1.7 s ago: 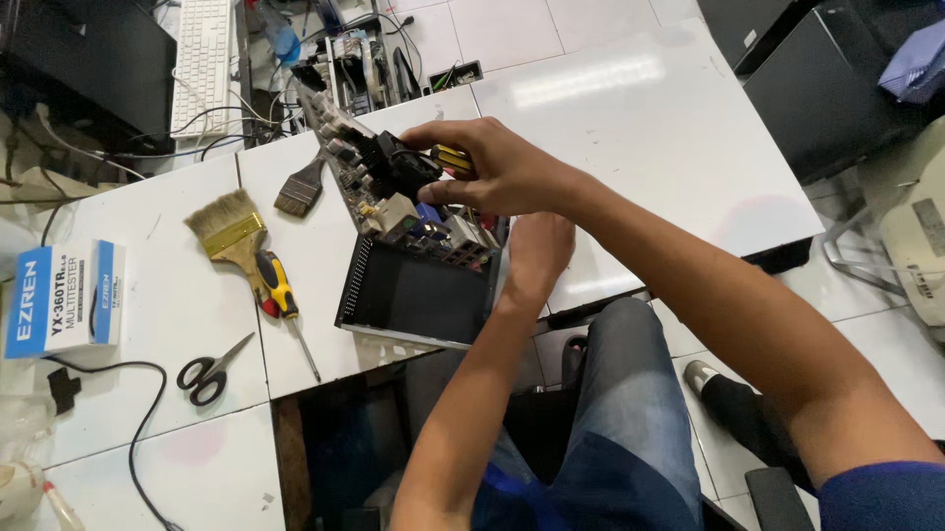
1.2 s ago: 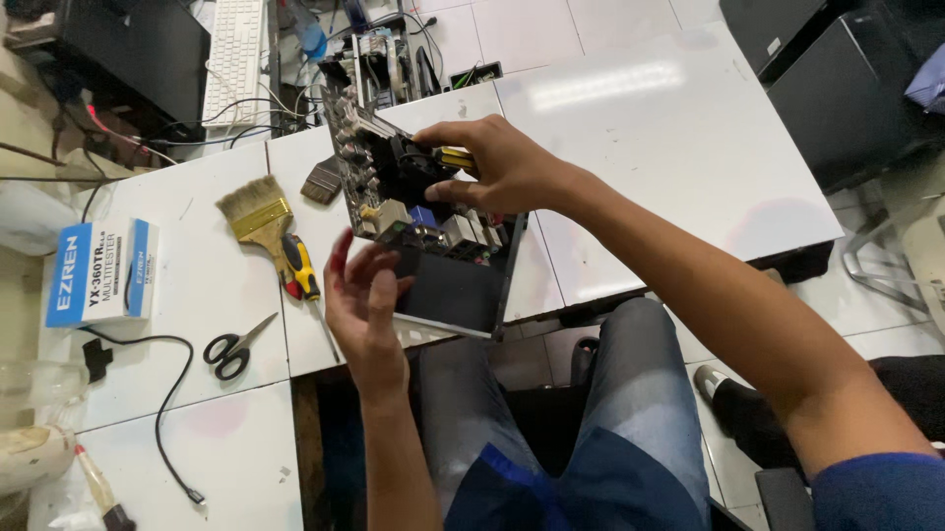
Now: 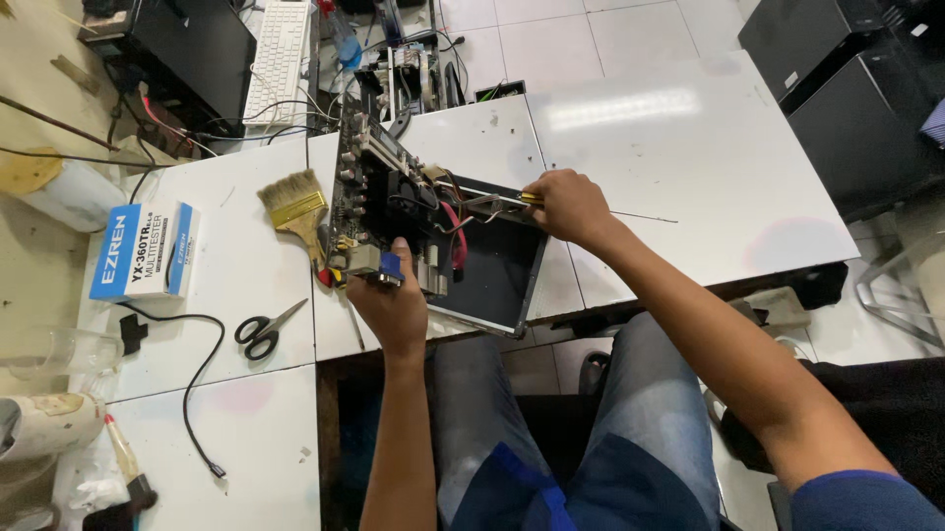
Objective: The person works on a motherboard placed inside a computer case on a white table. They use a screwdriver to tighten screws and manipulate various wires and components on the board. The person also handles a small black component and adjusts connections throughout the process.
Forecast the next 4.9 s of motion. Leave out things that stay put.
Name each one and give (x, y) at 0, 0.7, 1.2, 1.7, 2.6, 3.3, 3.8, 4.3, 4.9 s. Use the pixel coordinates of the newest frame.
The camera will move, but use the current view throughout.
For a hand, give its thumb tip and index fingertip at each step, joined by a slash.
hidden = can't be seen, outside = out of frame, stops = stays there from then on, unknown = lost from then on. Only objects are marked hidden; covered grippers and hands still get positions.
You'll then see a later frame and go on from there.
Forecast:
motherboard: (384, 199) (351, 217) (347, 234) (355, 227) (382, 220) (418, 183) (424, 190) (339, 188) (324, 203)
small black computer case: (484, 263) (478, 264) (478, 265) (483, 274) (483, 274) (483, 274) (483, 274) (463, 265) (464, 264)
long screwdriver with yellow and black striped handle: (591, 209) (589, 208) (589, 208) (526, 231) (506, 225) (502, 230) (490, 210) (528, 197) (517, 207)
left hand: (401, 246)/(404, 256) (367, 266)/(351, 264) (359, 277)/(351, 292) (357, 258)/(343, 266) (396, 249)/(388, 267) (421, 236)/(407, 236) (434, 233)/(415, 237) (363, 235)/(329, 234) (341, 241)/(289, 256)
right hand: (530, 213)/(524, 198) (538, 213)/(526, 200) (535, 211)/(526, 201) (473, 232)/(462, 219) (442, 256)/(447, 255) (460, 238)/(461, 227) (466, 227)/(469, 236) (474, 202)/(471, 205) (466, 197)/(463, 180)

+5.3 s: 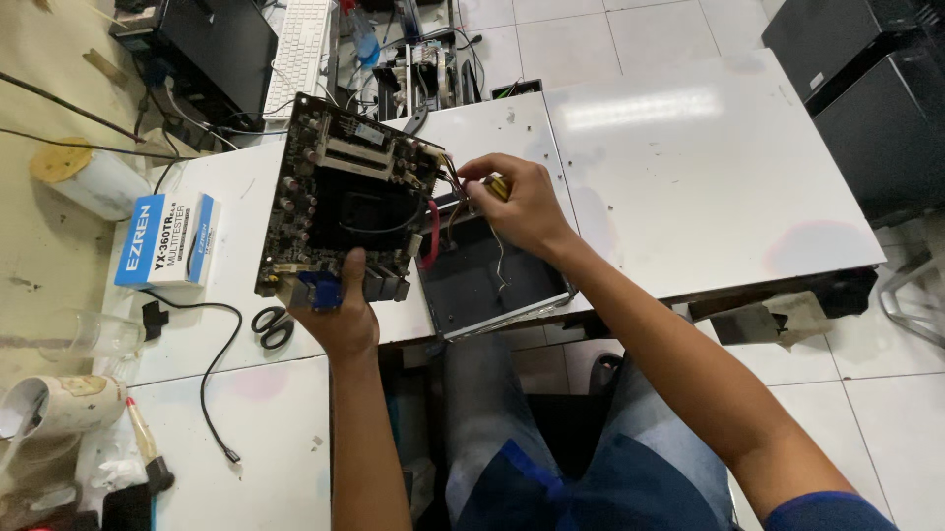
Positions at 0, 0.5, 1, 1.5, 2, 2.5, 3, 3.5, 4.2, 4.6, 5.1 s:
motherboard: (351, 204) (388, 216) (388, 224) (406, 224) (417, 224) (406, 218) (424, 199) (429, 184) (430, 171) (433, 183) (441, 199)
long screwdriver with yellow and black striped handle: (509, 196) (525, 202) (508, 184) (520, 195) (531, 199) (505, 184) (514, 178) (519, 167) (520, 162) (537, 163) (538, 161)
left hand: (351, 248)/(296, 243) (391, 260)/(335, 250) (376, 269)/(356, 275) (418, 275)/(384, 267) (416, 311)/(371, 240) (430, 231)/(359, 217) (433, 231)/(381, 210) (435, 216)/(382, 194) (442, 212)/(383, 189) (445, 221)/(391, 207) (448, 227)/(408, 223)
right hand: (468, 190)/(455, 175) (460, 179)/(459, 200) (449, 181)/(464, 204) (466, 185)/(467, 191) (487, 180)/(485, 184) (478, 177)/(473, 181) (488, 178)/(485, 185) (501, 163)/(502, 181) (508, 157)/(515, 181) (513, 147)/(504, 136) (485, 160)/(498, 156)

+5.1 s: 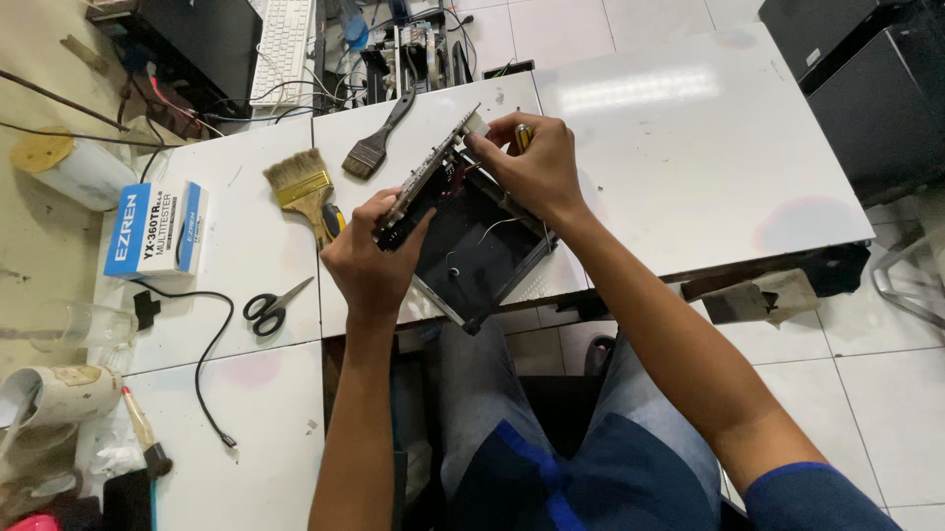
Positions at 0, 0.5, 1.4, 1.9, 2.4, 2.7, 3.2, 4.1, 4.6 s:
motherboard: (425, 180) (422, 180) (427, 206) (444, 189) (441, 216) (445, 191) (460, 168) (464, 157) (456, 162)
long screwdriver with yellow and black striped handle: (523, 140) (504, 145) (495, 156) (496, 142) (525, 160) (491, 147) (541, 185) (523, 200) (508, 208)
left hand: (433, 209)/(392, 205) (428, 206)/(381, 202) (445, 237)/(391, 233) (443, 235)/(428, 204) (468, 268)/(424, 204) (462, 209)/(428, 135) (459, 191)/(449, 122) (476, 198)/(483, 157) (457, 204)/(462, 160)
right hand: (470, 141)/(482, 136) (461, 128)/(478, 142) (460, 152)/(467, 153) (468, 150)/(471, 138) (447, 180)/(446, 162) (461, 170)/(464, 154) (466, 156)/(467, 169) (486, 193)/(488, 207) (470, 208)/(472, 216)

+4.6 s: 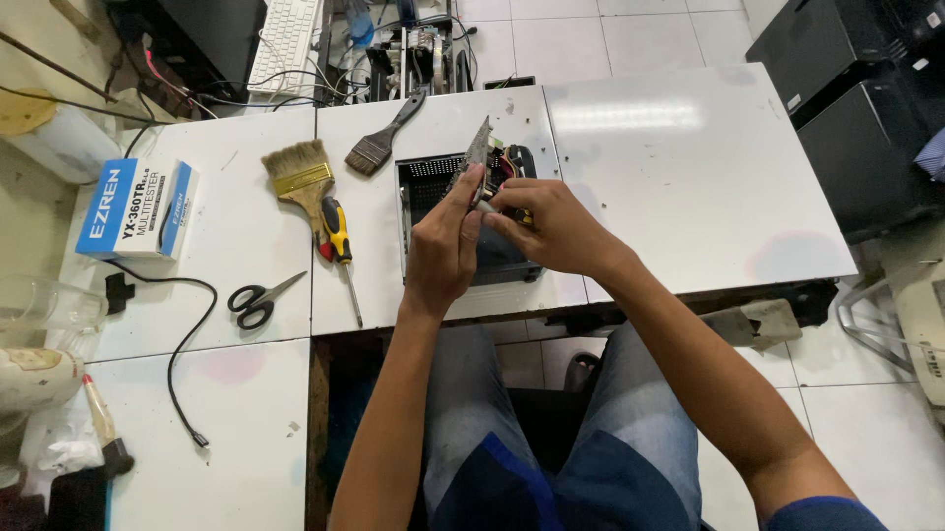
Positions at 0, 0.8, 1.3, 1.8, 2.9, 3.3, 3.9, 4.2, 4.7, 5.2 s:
motherboard: (478, 165) (465, 154) (465, 160) (459, 163) (437, 150) (451, 153) (459, 158) (470, 154) (447, 152) (473, 197)
long screwdriver with yellow and black striped handle: (526, 217) (520, 208) (560, 219) (573, 187) (574, 175) (580, 171) (587, 165) (584, 170) (570, 129) (612, 171)
left hand: (477, 208)/(484, 164) (466, 201)/(473, 158) (460, 210)/(468, 166) (453, 206)/(455, 152) (460, 182)/(466, 164) (459, 183)/(466, 165) (466, 183)/(471, 166) (500, 200)/(486, 135) (434, 174)/(443, 139) (474, 129)/(481, 116)
right hand: (488, 213)/(487, 222) (485, 212)/(492, 217) (487, 217)/(492, 229) (489, 214)/(483, 196) (473, 205)/(476, 174) (476, 207)/(474, 176) (480, 202)/(474, 175) (496, 193)/(495, 165) (454, 148)/(476, 129) (517, 150)/(539, 163)

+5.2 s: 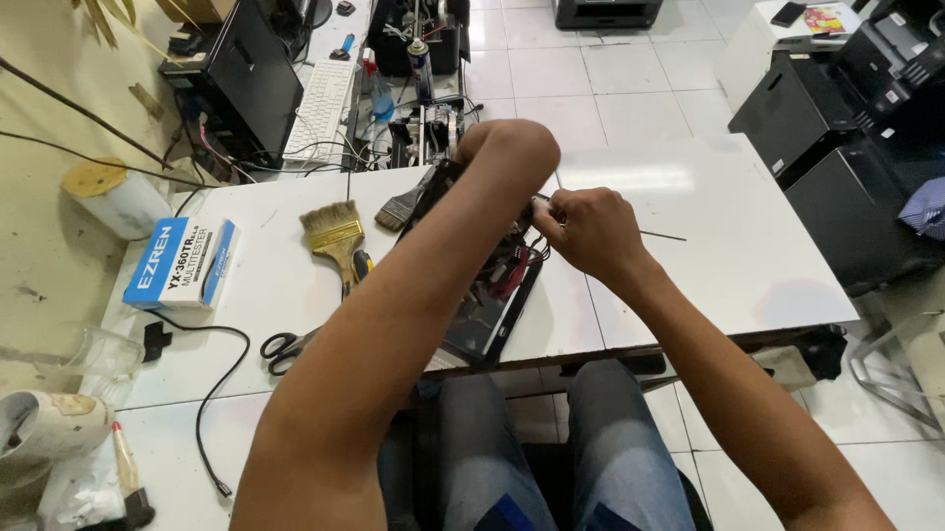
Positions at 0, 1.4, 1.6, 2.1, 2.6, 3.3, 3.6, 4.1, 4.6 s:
motherboard: (495, 251) (434, 285) (434, 289) (437, 289) (438, 293) (444, 296) (431, 288) (415, 256) (424, 244)
long screwdriver with yellow and black striped handle: (620, 227) (571, 235) (564, 236) (566, 234) (558, 234) (549, 241) (554, 242) (557, 259) (557, 265)
left hand: (495, 192)/(500, 182) (508, 287)/(484, 252) (501, 287)/(478, 254) (495, 287)/(484, 263) (496, 287)/(486, 264) (499, 297)/(484, 276) (490, 293)/(479, 271) (475, 275)/(478, 280) (471, 284)/(473, 286)
right hand: (535, 210)/(554, 221) (512, 262)/(522, 265) (508, 261)/(518, 266) (498, 265)/(505, 266) (494, 271)/(497, 267) (507, 264)/(506, 273) (506, 261)/(508, 269) (500, 283)/(500, 278) (497, 289)/(490, 276)

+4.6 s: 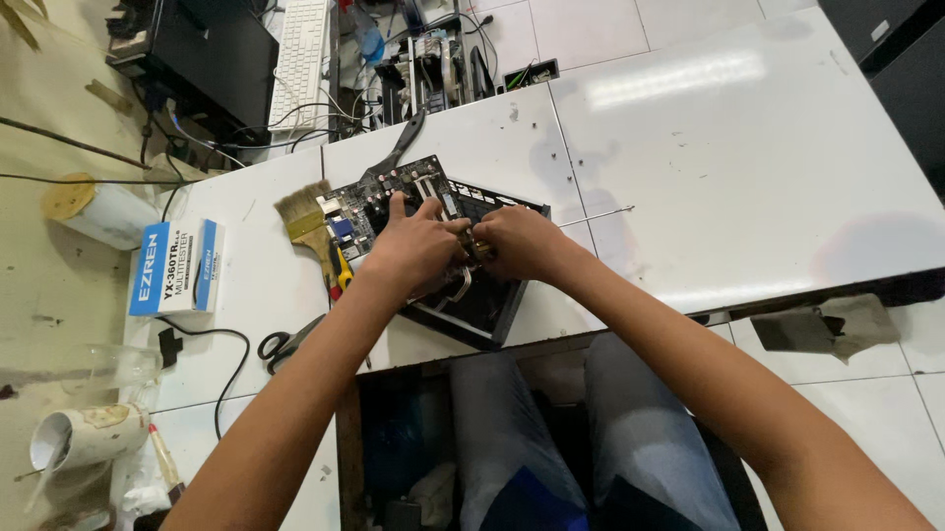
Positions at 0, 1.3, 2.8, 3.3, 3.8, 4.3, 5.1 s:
long screwdriver with yellow and black striped handle: (555, 227) (535, 195) (557, 200) (556, 202) (554, 203) (542, 196) (542, 191)
left hand: (450, 267)/(455, 268) (462, 264)/(462, 253) (469, 246)/(465, 243) (472, 272)/(466, 241) (467, 256)/(461, 231) (462, 250)/(463, 235) (468, 247)/(468, 247)
right hand: (487, 262)/(478, 248) (489, 249)/(489, 243) (489, 241)/(491, 231) (487, 245)/(479, 235) (490, 242)/(482, 231) (485, 229)/(487, 230) (499, 233)/(490, 236)

